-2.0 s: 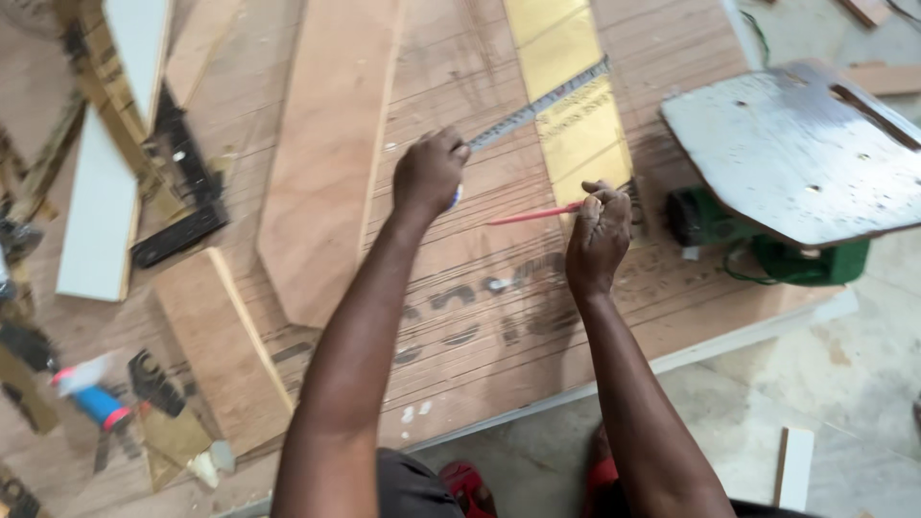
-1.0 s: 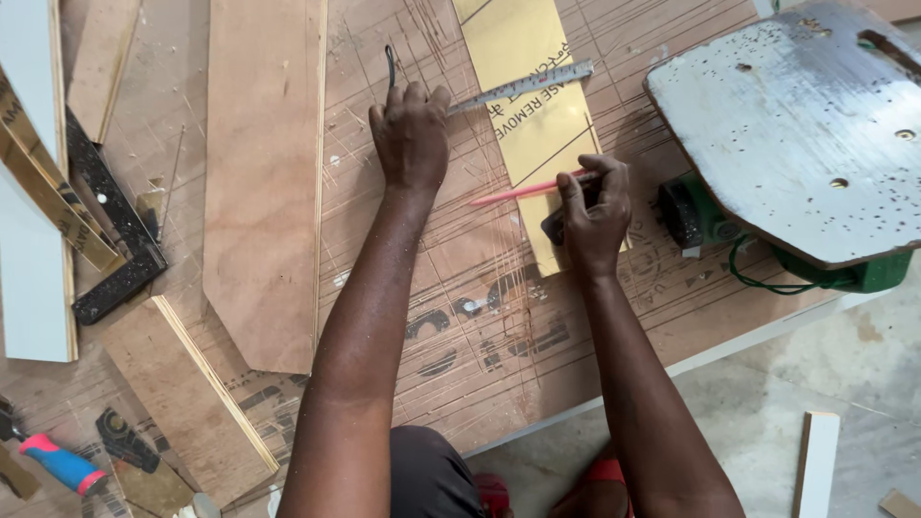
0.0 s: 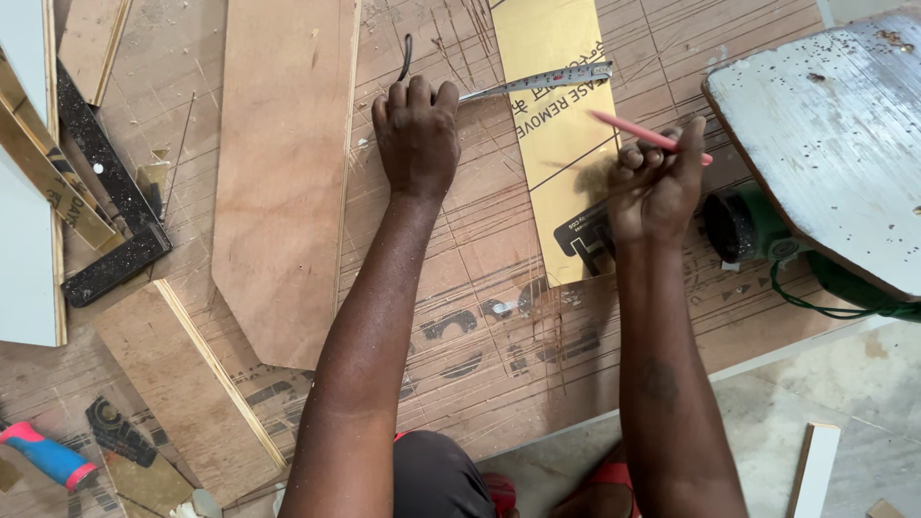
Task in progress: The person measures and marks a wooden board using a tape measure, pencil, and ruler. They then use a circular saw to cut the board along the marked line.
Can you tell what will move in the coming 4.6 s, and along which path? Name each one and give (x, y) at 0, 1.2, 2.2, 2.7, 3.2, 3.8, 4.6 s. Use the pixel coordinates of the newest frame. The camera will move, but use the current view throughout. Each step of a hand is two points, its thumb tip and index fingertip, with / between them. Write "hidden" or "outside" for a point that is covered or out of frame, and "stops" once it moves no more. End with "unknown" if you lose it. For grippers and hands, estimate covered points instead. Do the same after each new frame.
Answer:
blue and white tape measure: (466, 96) (541, 84) hidden hidden (546, 87) (557, 123) (516, 167)
pink pencil: (648, 135) (667, 84) (668, 120) (659, 133) (699, 114) (682, 187) (663, 177)
left hand: (434, 103)/(441, 104) (536, 80)/(524, 77) unknown
right hand: (707, 126)/(672, 139) (658, 63)/(671, 23) (641, 88)/(639, 81) (618, 106)/(625, 97) (675, 71)/(677, 62) (662, 149)/(665, 137) (625, 151)/(628, 155)

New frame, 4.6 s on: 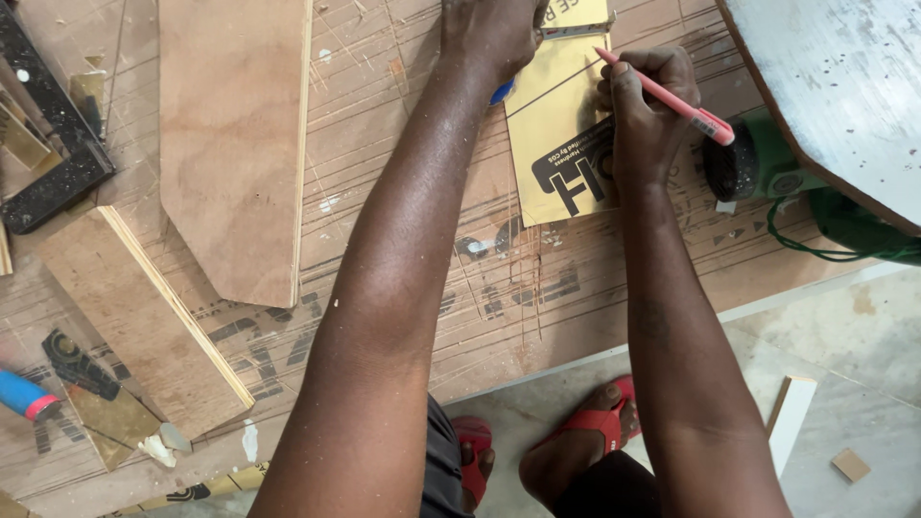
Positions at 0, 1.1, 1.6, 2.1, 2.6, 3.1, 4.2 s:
pink pencil: (663, 95) (666, 65) (662, 61) (665, 68) (686, 75) (668, 66) (660, 64)
right hand: (623, 64)/(626, 68) (617, 41)/(619, 50) (611, 39)/(614, 50) (621, 41)/(611, 38) (632, 46)/(637, 45) (611, 41)/(614, 43) (603, 44)/(602, 44)

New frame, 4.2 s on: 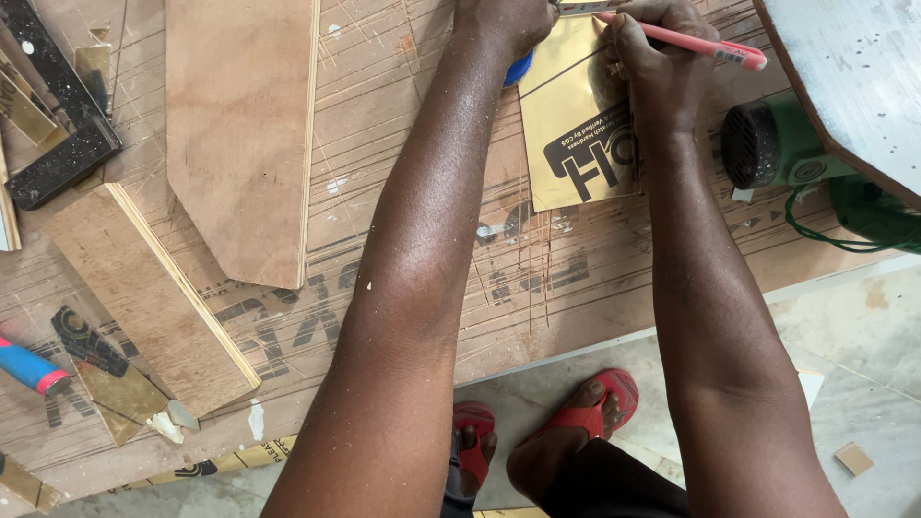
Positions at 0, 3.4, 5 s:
left hand: (554, 3)/(550, 1) outside unknown

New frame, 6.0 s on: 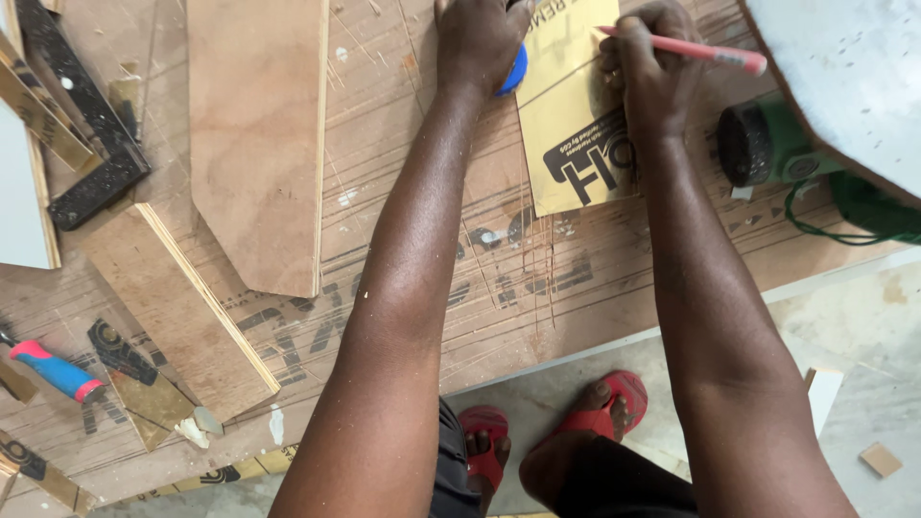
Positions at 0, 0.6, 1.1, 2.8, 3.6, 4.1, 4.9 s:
blue and white tape measure: (514, 68) (520, 101) (503, 91) outside outside outside outside
pink pencil: (682, 48) (557, 112) (582, 86) (693, 195) outside outside outside
gold laminate strip with printed film: (573, 108) outside outside (663, 12) outside outside outside
left hand: outside/(513, 8) (519, 36)/(506, 35) (503, 25)/(497, 29) outside outside outside outside
right hand: (633, 20)/(627, 23) (579, 79)/(596, 44) (599, 62)/(626, 39) (697, 160)/(689, 116) outside outside outside

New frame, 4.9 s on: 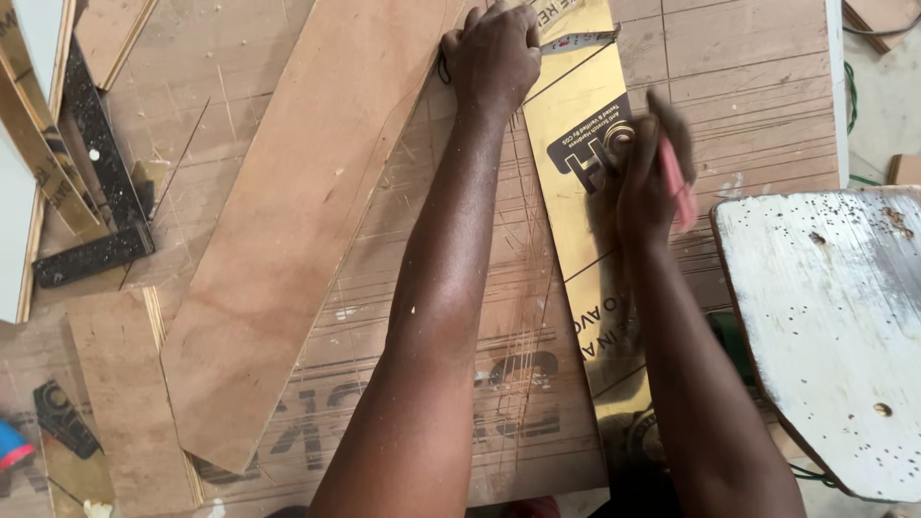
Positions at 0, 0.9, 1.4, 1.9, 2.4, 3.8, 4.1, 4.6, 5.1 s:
pink pencil: (672, 173) (697, 70) (670, 83) (664, 85) (654, 79) stops
right hand: (631, 127)/(632, 112) (655, 41)/(651, 43) (629, 54)/(632, 50) (625, 57)/(631, 50) (613, 55)/(618, 50) (607, 57)/(609, 53) stops

